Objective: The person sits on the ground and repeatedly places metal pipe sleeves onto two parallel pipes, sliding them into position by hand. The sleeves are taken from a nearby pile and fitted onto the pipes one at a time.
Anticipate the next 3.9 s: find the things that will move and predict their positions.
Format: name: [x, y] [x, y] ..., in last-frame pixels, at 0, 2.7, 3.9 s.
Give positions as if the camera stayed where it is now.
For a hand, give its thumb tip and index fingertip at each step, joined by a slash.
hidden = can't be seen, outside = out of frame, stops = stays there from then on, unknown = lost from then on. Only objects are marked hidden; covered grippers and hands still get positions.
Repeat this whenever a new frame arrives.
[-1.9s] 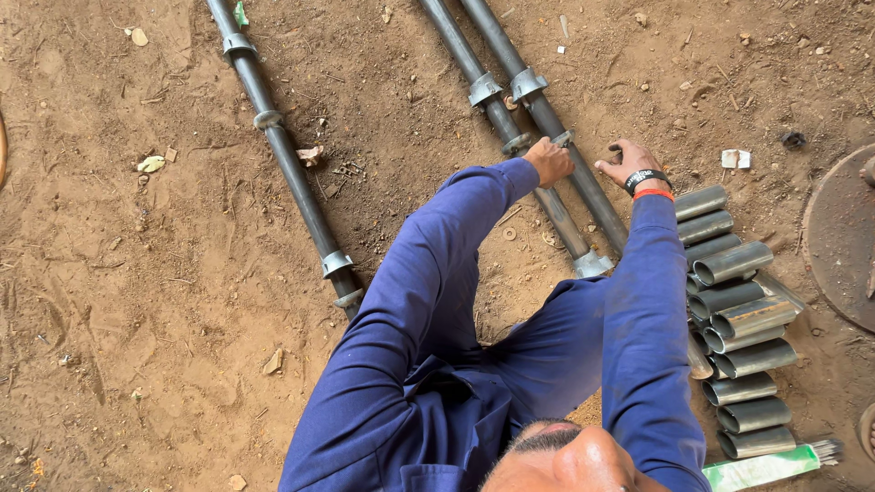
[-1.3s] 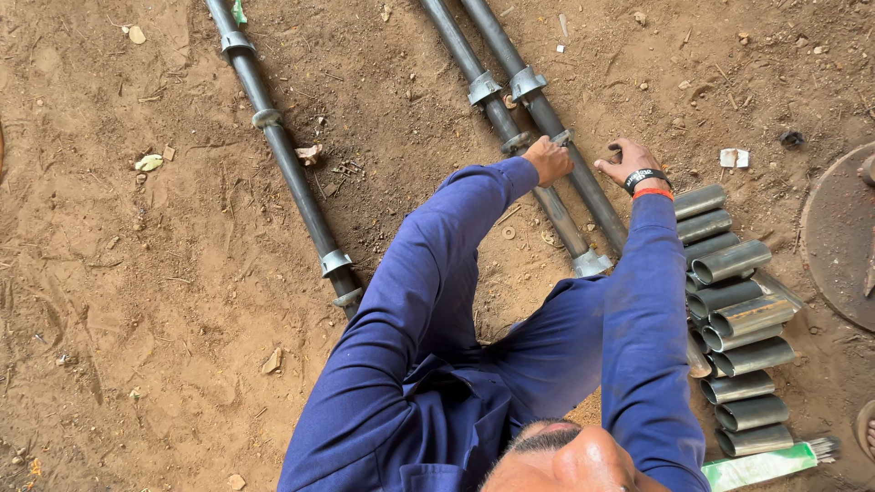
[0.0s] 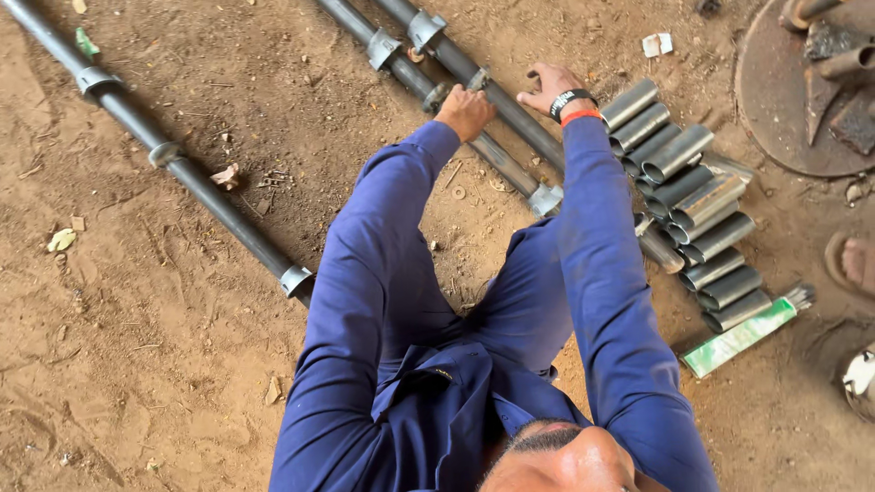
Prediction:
left hand: [485, 114]/[489, 113] [479, 108]/[480, 109] [494, 102]/[519, 80]
right hand: [502, 93]/[517, 65] [492, 94]/[507, 64] [502, 90]/[498, 66]

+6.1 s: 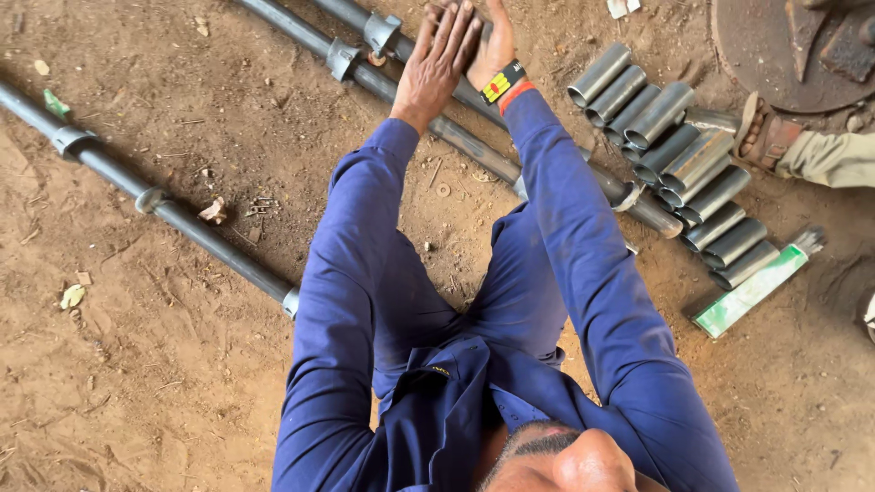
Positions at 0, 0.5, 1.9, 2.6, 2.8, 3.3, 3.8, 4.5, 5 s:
left hand: [463, 53]/outside [438, 73]/[448, 22] [443, 137]/[449, 102] [442, 138]/[446, 105] [445, 136]/[449, 103] [447, 134]/[451, 103] [442, 120]/[451, 103] [443, 133]/[455, 99] [444, 132]/[452, 103]

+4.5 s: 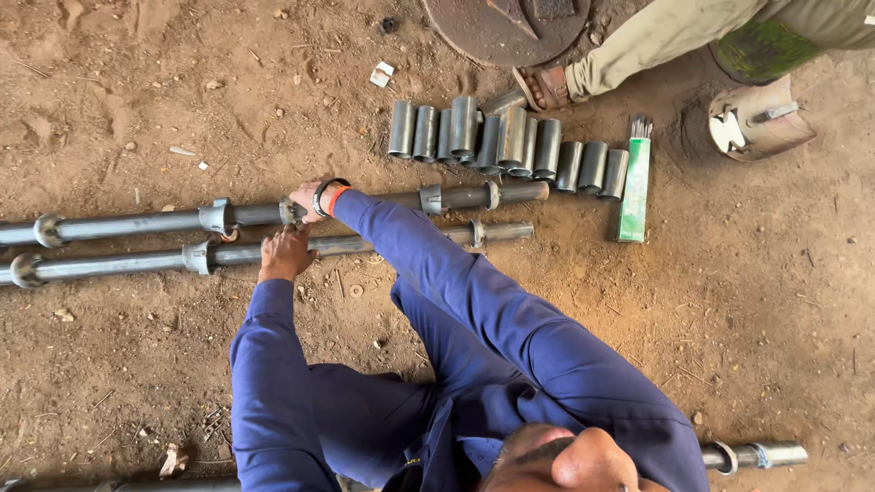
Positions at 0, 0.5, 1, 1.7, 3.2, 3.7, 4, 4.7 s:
left hand: [320, 252]/[311, 221] [319, 250]/[310, 225] [315, 244]/[313, 212] [302, 214]/[317, 189] [307, 233]/[308, 223] [316, 245]/[311, 219] [316, 245]/[308, 227] [315, 253]/[306, 235]
right hand: [292, 235]/[286, 203] [294, 235]/[284, 203] [296, 232]/[282, 206] [317, 213]/[296, 199] [301, 236]/[297, 221] [309, 237]/[305, 225] [305, 238]/[298, 225] [300, 244]/[285, 222]

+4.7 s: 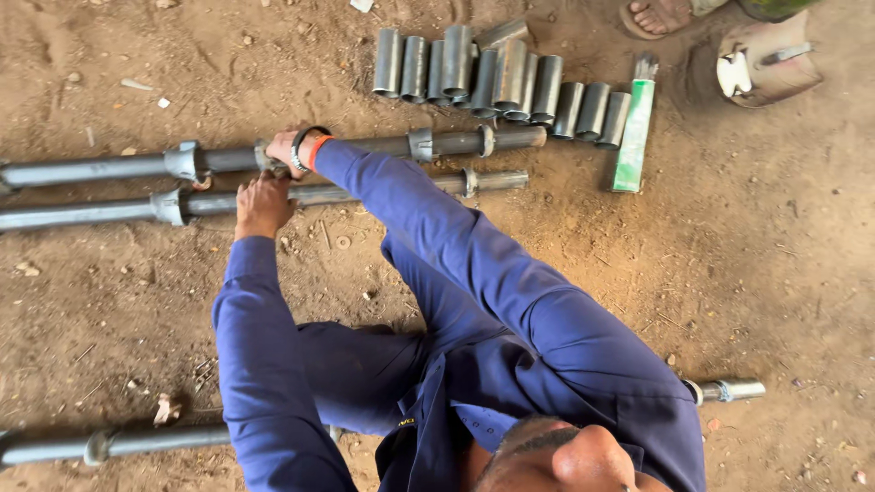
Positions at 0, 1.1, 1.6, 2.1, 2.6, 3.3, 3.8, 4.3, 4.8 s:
left hand: [299, 201]/[288, 180] [300, 199]/[285, 181] [300, 197]/[287, 177] [299, 198]/[286, 179] [301, 199]/[290, 179] [283, 181]/[285, 178] [285, 180]/[290, 174] [292, 190]/[292, 175] [302, 200]/[290, 172]

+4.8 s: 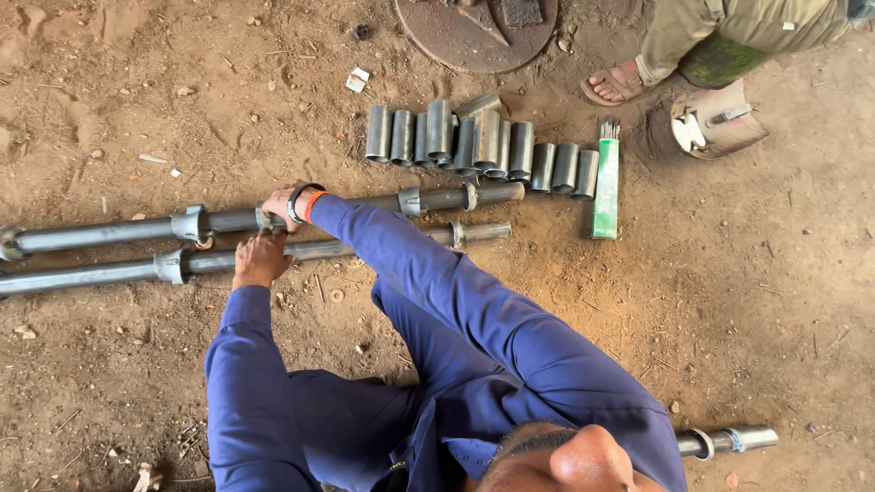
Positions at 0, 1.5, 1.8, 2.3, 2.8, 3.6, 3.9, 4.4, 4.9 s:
left hand: [297, 258]/[287, 233] [285, 244]/[284, 237] [287, 230]/[290, 229] [295, 226]/[293, 229] [299, 219]/[291, 222] [293, 231]/[290, 225] [289, 236]/[293, 224] [297, 222]/[294, 214] [338, 232]/[327, 206]
right hand: [285, 249]/[254, 219] [269, 244]/[245, 225] [280, 235]/[255, 215] [283, 232]/[264, 209] [285, 229]/[262, 207] [291, 224]/[268, 202] [291, 229]/[264, 208] [240, 211]/[220, 190] [197, 160]/[198, 147]

